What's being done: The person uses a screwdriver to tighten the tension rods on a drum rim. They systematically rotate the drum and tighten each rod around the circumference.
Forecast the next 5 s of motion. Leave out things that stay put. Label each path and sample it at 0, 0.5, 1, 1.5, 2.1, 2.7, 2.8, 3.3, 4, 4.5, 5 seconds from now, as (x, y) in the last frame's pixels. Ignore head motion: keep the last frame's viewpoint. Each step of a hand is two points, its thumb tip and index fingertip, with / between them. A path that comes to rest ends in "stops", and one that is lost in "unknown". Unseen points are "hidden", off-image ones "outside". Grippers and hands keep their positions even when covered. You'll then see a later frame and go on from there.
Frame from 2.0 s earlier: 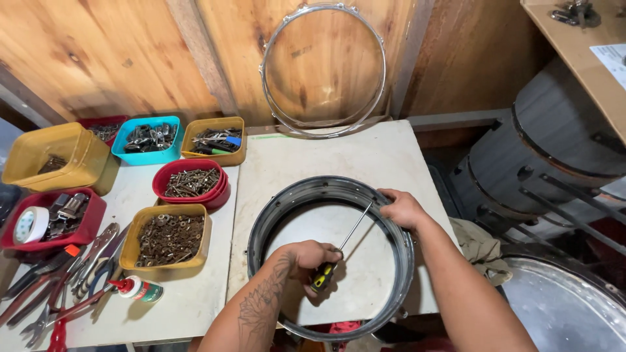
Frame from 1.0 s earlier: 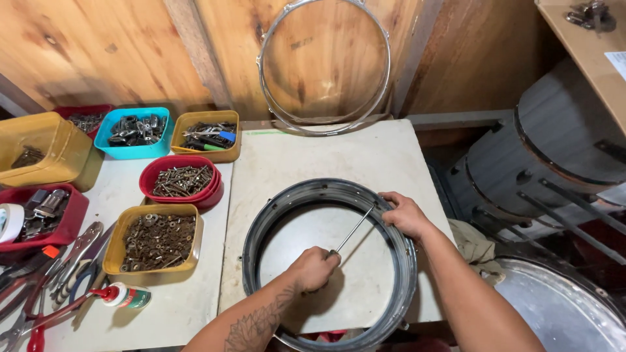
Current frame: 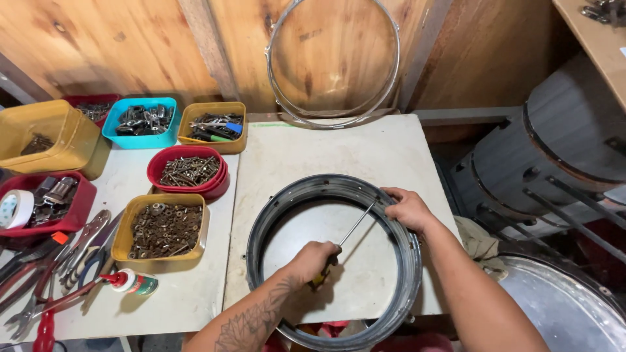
black and yellow screwdriver: (340, 246) (338, 243) (340, 231) (348, 226) stops
gray drum shell: (334, 262) (334, 261) (339, 252) (341, 237) stops
left hand: (342, 253)/(340, 272) (337, 251)/(328, 266) (340, 238)/(322, 244) (338, 226)/(339, 242) (344, 230)/(339, 248) (347, 232)/(333, 242) (344, 231)/(338, 244) (345, 226)/(345, 246) (347, 229)/(343, 249) (345, 233)/(332, 232) (343, 226)/(345, 243)
right hand: (384, 218)/(377, 191) (385, 217)/(378, 192) (392, 211)/(388, 187) (400, 206)/(398, 181) (401, 206)/(396, 182) (400, 208)/(395, 181) (396, 209)/(392, 181) stops

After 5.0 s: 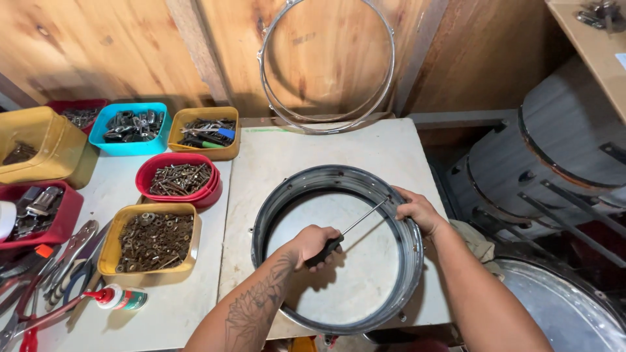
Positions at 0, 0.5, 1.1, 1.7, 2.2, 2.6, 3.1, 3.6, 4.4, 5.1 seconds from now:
left hand: (339, 235)/(340, 252) (343, 240)/(330, 249) (339, 233)/(339, 247) (342, 242)/(332, 248) (340, 242)/(337, 248) (341, 237)/(340, 253) (345, 244)/(329, 257) (341, 235)/(342, 257) (344, 237)/(342, 251) (343, 239)/(336, 258)

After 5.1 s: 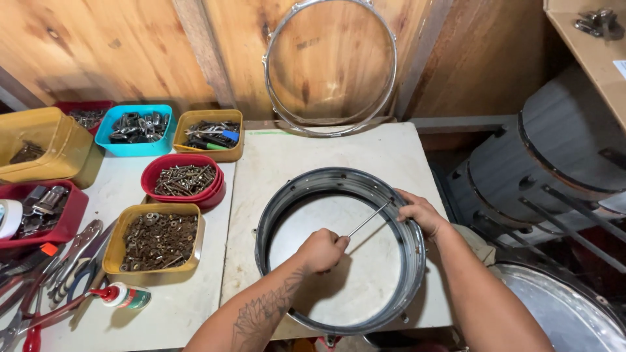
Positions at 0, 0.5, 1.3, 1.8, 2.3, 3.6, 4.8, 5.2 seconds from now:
black and yellow screwdriver: (350, 236) (350, 237) (348, 234) (351, 236) (347, 233) (348, 234) (312, 217) (257, 253)
left hand: (345, 241)/(339, 260) (349, 244)/(341, 260) (348, 244)/(333, 248) (342, 232)/(347, 254) (349, 245)/(333, 246) (343, 231)/(345, 248) (311, 235)/(295, 229) (266, 265)/(249, 285)
right hand: (398, 220)/(387, 190) (399, 220)/(390, 190) (399, 222)/(389, 192) (397, 221)/(388, 190) (397, 221)/(387, 191) (399, 221)/(389, 191) (394, 218)/(390, 191) (398, 226)/(404, 201)

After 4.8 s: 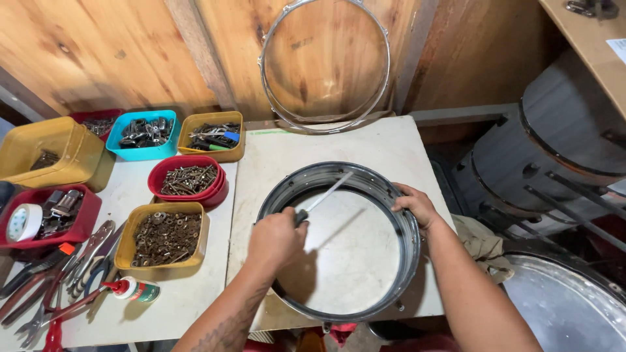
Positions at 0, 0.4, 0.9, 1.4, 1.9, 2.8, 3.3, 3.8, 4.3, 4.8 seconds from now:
black and yellow screwdriver: (308, 210) (255, 245) (230, 224) (223, 223) (223, 189) (225, 188) (290, 263) (344, 272) (340, 218) (348, 213)
gray drum shell: (338, 242) (332, 237) (293, 215) (293, 213) (300, 212) (301, 214) (318, 219) (333, 229) (344, 234) (351, 239)
left hand: (307, 227)/(293, 222) (264, 257)/(249, 276) (258, 245)/(228, 253) (240, 250)/(224, 252) (231, 221)/(223, 214) (234, 222)/(228, 212) (289, 278)/(279, 272) (334, 291)/(330, 285) (332, 228)/(326, 230) (343, 226)/(335, 228)
right hand: (391, 209)/(388, 184) (395, 216)/(402, 192) (389, 250)/(392, 241) (357, 267)/(368, 256) (345, 294)/(358, 277) (340, 294)/(340, 242) (383, 241)/(401, 221) (398, 203)/(382, 189) (392, 204)/(386, 185) (396, 201)/(385, 179)

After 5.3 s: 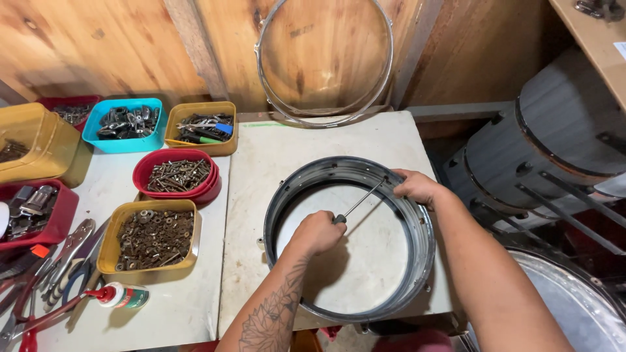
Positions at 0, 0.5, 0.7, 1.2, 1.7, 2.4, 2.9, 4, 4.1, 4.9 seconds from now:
black and yellow screwdriver: (346, 214) (347, 214) (347, 214) (349, 217) (354, 222) stops
left hand: (341, 228)/(333, 230) (340, 228)/(334, 232) (341, 228)/(335, 234) (345, 230)/(345, 238) (347, 228)/(354, 244) (356, 230)/(354, 249) (358, 231)/(358, 252) (356, 230)/(358, 246) (357, 231)/(360, 247) (360, 233)/(347, 244)

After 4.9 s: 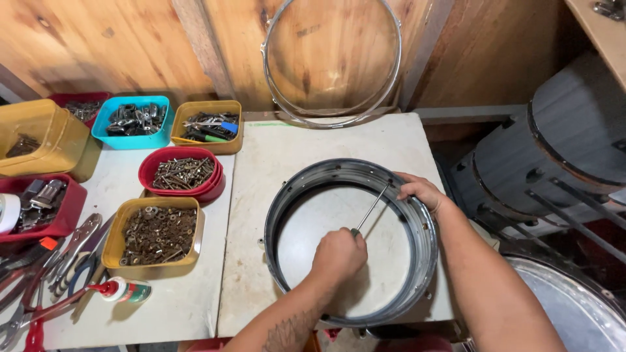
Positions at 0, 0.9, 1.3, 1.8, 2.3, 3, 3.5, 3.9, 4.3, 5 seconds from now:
left hand: (361, 236)/(347, 247) (356, 232)/(361, 247) (356, 232)/(360, 247) (356, 237)/(346, 242) (356, 228)/(361, 243) (360, 236)/(351, 243) (354, 232)/(362, 248) (354, 229)/(358, 245) (356, 231)/(358, 246) (356, 237)/(349, 251)

